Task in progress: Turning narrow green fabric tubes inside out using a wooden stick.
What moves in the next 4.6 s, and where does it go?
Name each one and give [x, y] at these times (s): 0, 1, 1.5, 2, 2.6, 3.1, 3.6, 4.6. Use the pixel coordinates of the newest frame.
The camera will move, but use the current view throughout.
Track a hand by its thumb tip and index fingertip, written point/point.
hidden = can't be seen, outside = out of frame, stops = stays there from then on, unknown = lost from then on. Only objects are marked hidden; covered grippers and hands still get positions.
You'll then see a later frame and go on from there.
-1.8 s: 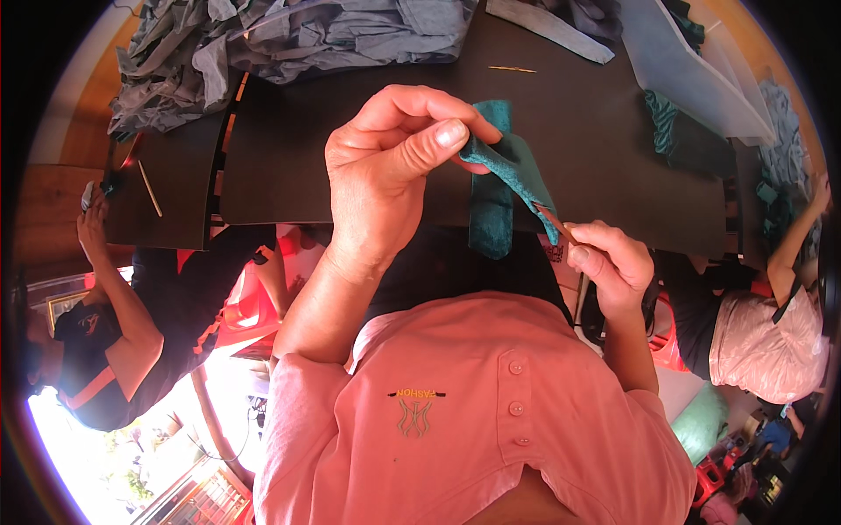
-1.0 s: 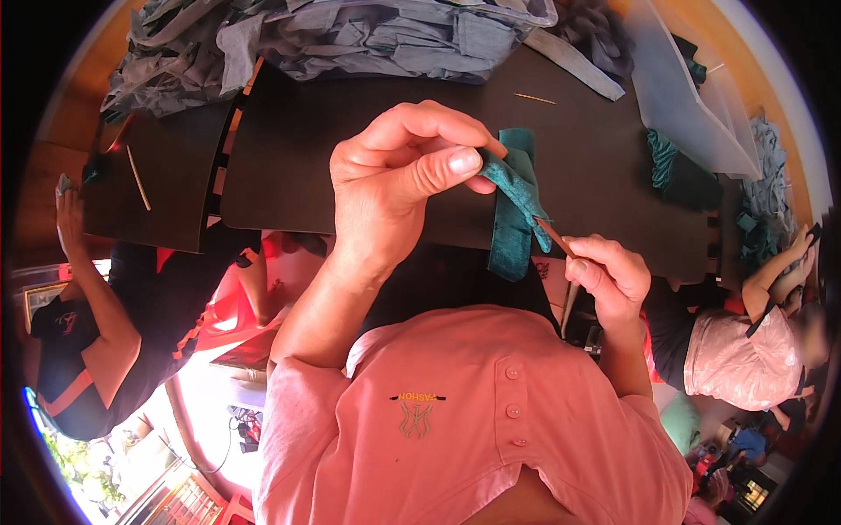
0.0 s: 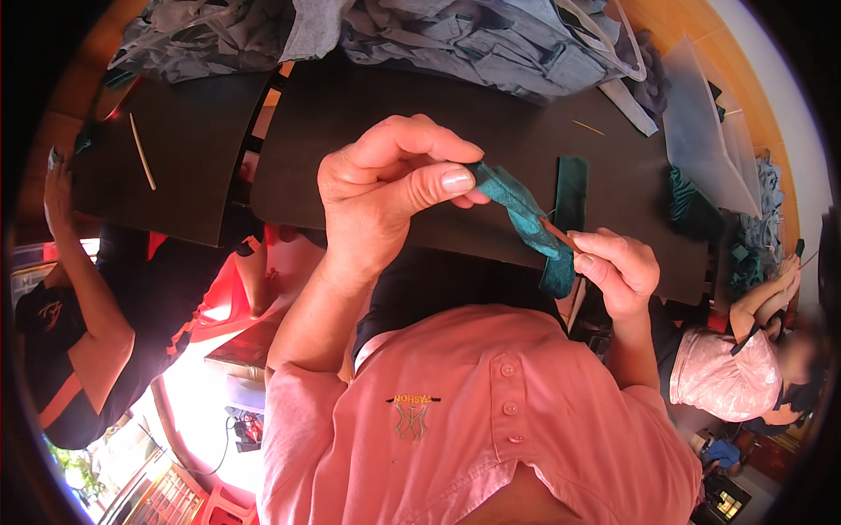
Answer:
green velvet fabric tube: [522, 207] [599, 255] [605, 275] [611, 217] [593, 226] [595, 225] [597, 231] [593, 237]
long brown wooden stick: [559, 235] [597, 263] [598, 272] [605, 254] [595, 257] [590, 256] stops
left hand: [468, 177]/[468, 151] [584, 235]/[587, 173] [601, 270]/[592, 231] [566, 206]/[569, 147] [569, 207]/[578, 192] [560, 198]/[576, 161] [569, 193]/[588, 175] [578, 221]/[584, 193]
right hand: [577, 260]/[577, 239] [603, 282]/[614, 271] [602, 287]/[611, 277] [603, 275]/[613, 264] [596, 278]/[607, 268] stops

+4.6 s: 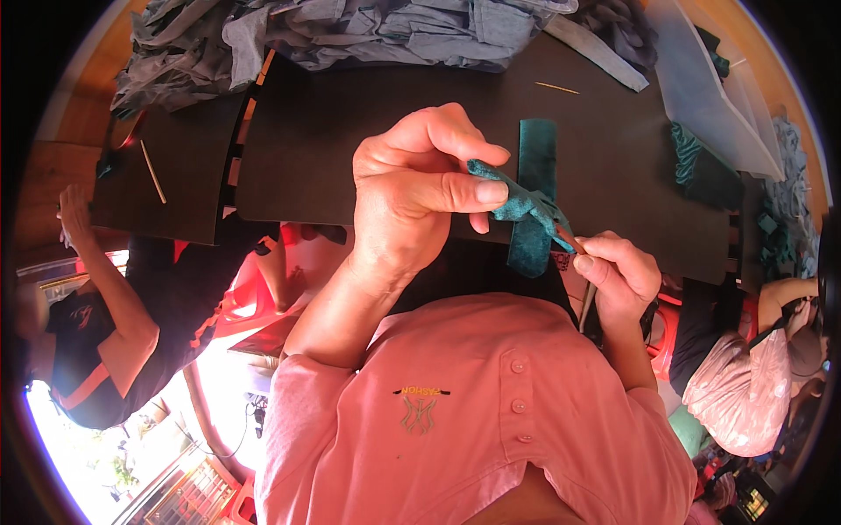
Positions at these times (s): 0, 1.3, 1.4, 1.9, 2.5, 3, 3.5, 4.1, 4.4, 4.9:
green velvet fabric tube: [524, 203] [572, 212] [569, 211] [563, 206] [559, 169] [572, 172] [566, 210] [564, 217] [558, 216] [548, 213]
long brown wooden stick: [566, 236] [582, 233] [578, 241] [580, 233] [570, 207] [592, 230] [580, 239] [574, 247] [570, 250] [566, 250]
left hand: [505, 187]/[500, 153] [541, 179]/[551, 159] [542, 181]/[553, 167] [518, 174]/[533, 168] [535, 264]/[581, 247] [562, 275]/[591, 268] [525, 180]/[561, 161] [526, 180]/[544, 171] [545, 180]/[553, 187] [521, 193]/[528, 194]
right hand: [574, 259]/[585, 245] [590, 259]/[598, 248] [584, 260]/[591, 251] [586, 254]/[594, 245] [588, 250]/[587, 245] [593, 250]/[596, 243] [590, 261]/[601, 256] [589, 271]/[600, 265] [584, 273]/[594, 266] [573, 273]/[585, 265]

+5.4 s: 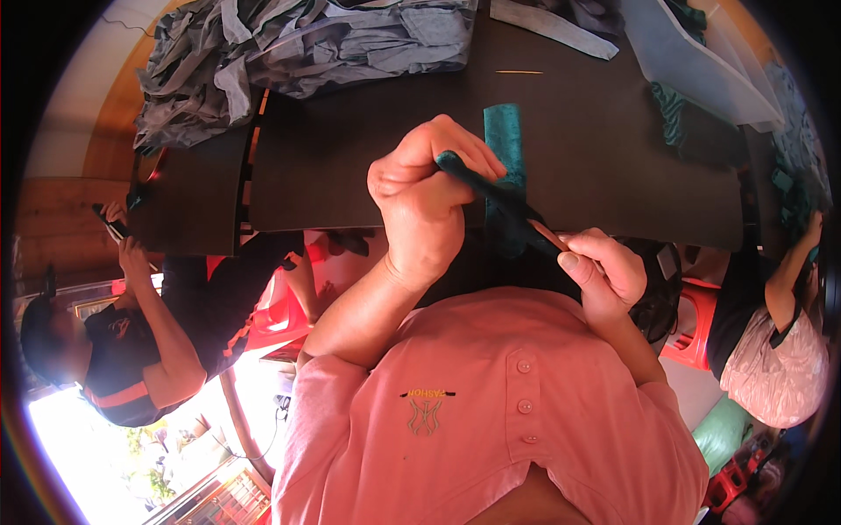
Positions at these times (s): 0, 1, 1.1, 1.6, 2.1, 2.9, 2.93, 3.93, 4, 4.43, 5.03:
green velvet fabric tube: [499, 198] [504, 206] [504, 208] [504, 221] [507, 211] [511, 209] [511, 209] [508, 212] [508, 216] [482, 219] [549, 162]
long brown wooden stick: [547, 234] [563, 232] [562, 233] [561, 241] [558, 239] [555, 237] [553, 237] [563, 239] [564, 242] [541, 244] [588, 206]
left hand: [462, 188]/[468, 181] [450, 183]/[478, 164] [451, 186]/[475, 164] [457, 193]/[447, 127] [455, 183]/[465, 167] [462, 186]/[466, 176] [462, 183]/[467, 173] [469, 211]/[472, 157] [472, 219]/[476, 172] [444, 213]/[439, 188] [546, 282]/[557, 272]
right hand: [560, 254]/[569, 244] [582, 250]/[590, 241] [580, 252]/[588, 243] [571, 259]/[582, 248] [567, 260]/[577, 250] [563, 260]/[572, 250] [562, 260]/[571, 250] [574, 255]/[588, 243] [574, 258]/[588, 245] [576, 262]/[585, 253] [596, 233]/[601, 231]

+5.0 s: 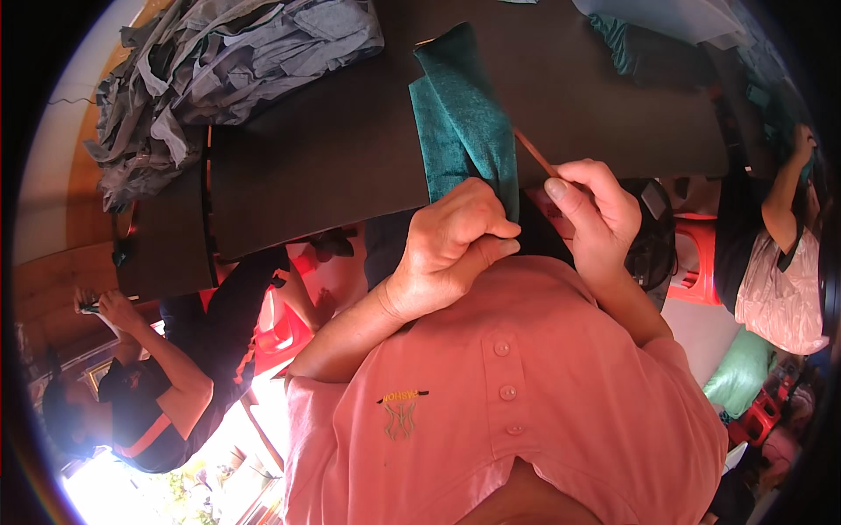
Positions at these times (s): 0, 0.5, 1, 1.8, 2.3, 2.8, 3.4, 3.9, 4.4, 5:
green velvet fabric tube: [478, 118] [469, 129] [480, 137] [462, 155] [455, 163] [461, 175] [457, 170] [460, 181] [460, 186] [466, 177]
long brown wooden stick: [536, 155] [534, 173] [539, 178] [532, 187] [528, 190] [526, 204] [522, 199] [524, 205] [520, 211] [525, 205]
left hand: [507, 246]/[512, 232] [421, 123]/[421, 82] [445, 141]/[441, 116] [398, 141]/[402, 103] [400, 147]/[396, 118] [414, 149]/[409, 124] [406, 147]/[400, 119] [415, 162]/[407, 141] [431, 163]/[416, 134] [426, 159]/[436, 137]
right hand: [551, 181]/[557, 178] [553, 193]/[565, 186] [550, 204]/[558, 193] [546, 210]/[557, 198] [543, 215]/[552, 203] [536, 227]/[543, 216] [536, 223]/[542, 215] [536, 231]/[542, 220] [535, 231]/[537, 224] [540, 227]/[543, 219]

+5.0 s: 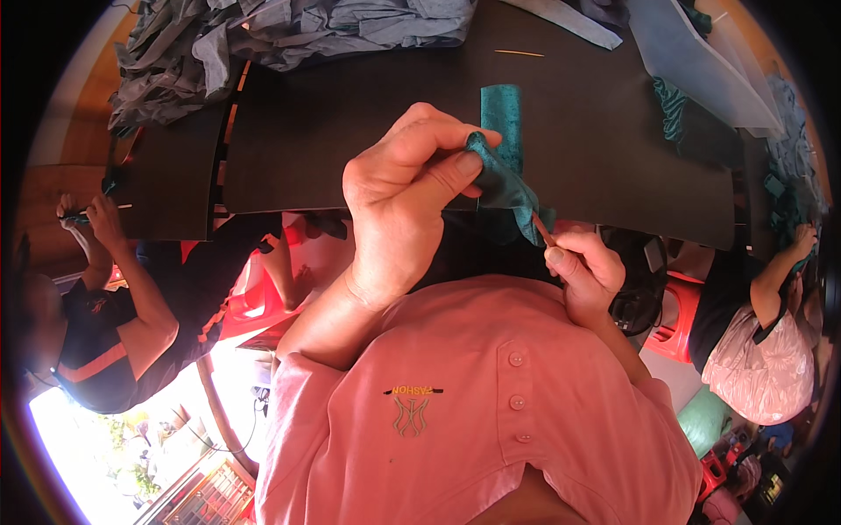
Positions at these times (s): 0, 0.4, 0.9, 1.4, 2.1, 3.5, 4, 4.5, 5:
green velvet fabric tube: [507, 186] [509, 189] [510, 186] [495, 160] [432, 126] [521, 144] [509, 147] [498, 150] [498, 158]
long brown wooden stick: [541, 228] [542, 229] [534, 227] [550, 192] hidden [572, 94] stops
left hand: [473, 159]/[490, 141] [467, 156]/[478, 149] [467, 162]/[468, 162] [440, 127]/[438, 126] [408, 130]/[399, 112] [399, 132]/[403, 118] [424, 208]/[444, 163] [399, 208]/[430, 171] [422, 215]/[430, 171]
right hand: [549, 252]/[553, 245] [550, 255]/[557, 247] [545, 253]/[547, 248] [592, 232]/[596, 229] [453, 112]/[465, 78] [579, 139]/[587, 130] [596, 168]/[593, 157] [571, 185]/[588, 171] [572, 222]/[591, 188]

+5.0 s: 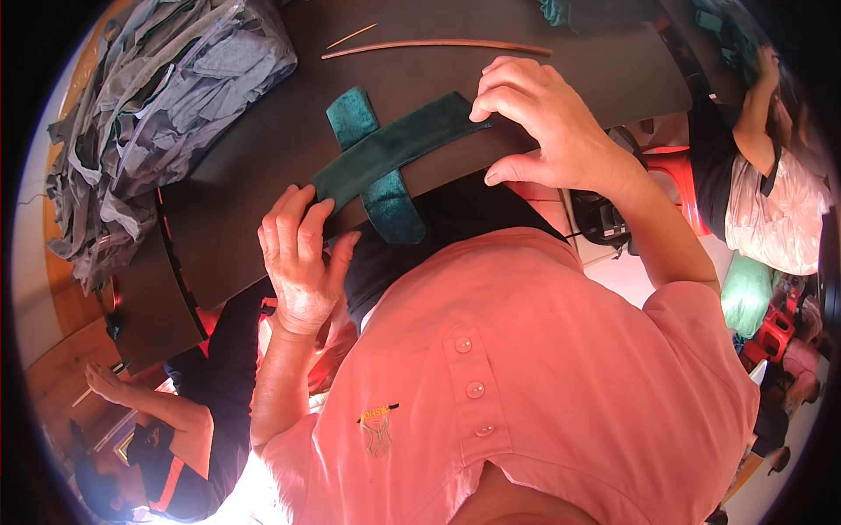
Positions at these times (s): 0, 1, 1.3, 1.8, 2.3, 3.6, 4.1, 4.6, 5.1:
green velvet fabric tube: [389, 148] [412, 100] [405, 102] [602, 84] [615, 66] stops
green velvet fabric tube: [381, 182] [381, 182] [381, 182] [381, 182] [381, 182] [381, 182] [342, 183] [330, 192] [332, 188]
long brown wooden stick: [439, 42] [439, 42] [439, 42] [439, 42] [439, 42] [423, 76] [450, 94] [487, 140] [481, 148]
left hand: [351, 235]/[331, 199] [341, 164]/[334, 145] [332, 162]/[340, 145] [535, 90]/[535, 95] [570, 154]/[589, 81] [360, 206]/[340, 199] [340, 209]/[335, 202] [314, 196]/[318, 195] [316, 192]/[321, 191]
right hand: [490, 169]/[489, 126] [500, 82]/[507, 79] [495, 79]/[495, 74] [652, 53]/[650, 46] [629, 86]/[641, 57] [455, 81]/[447, 74] [485, 102]/[455, 88] [504, 146]/[493, 123] [495, 156]/[492, 138]

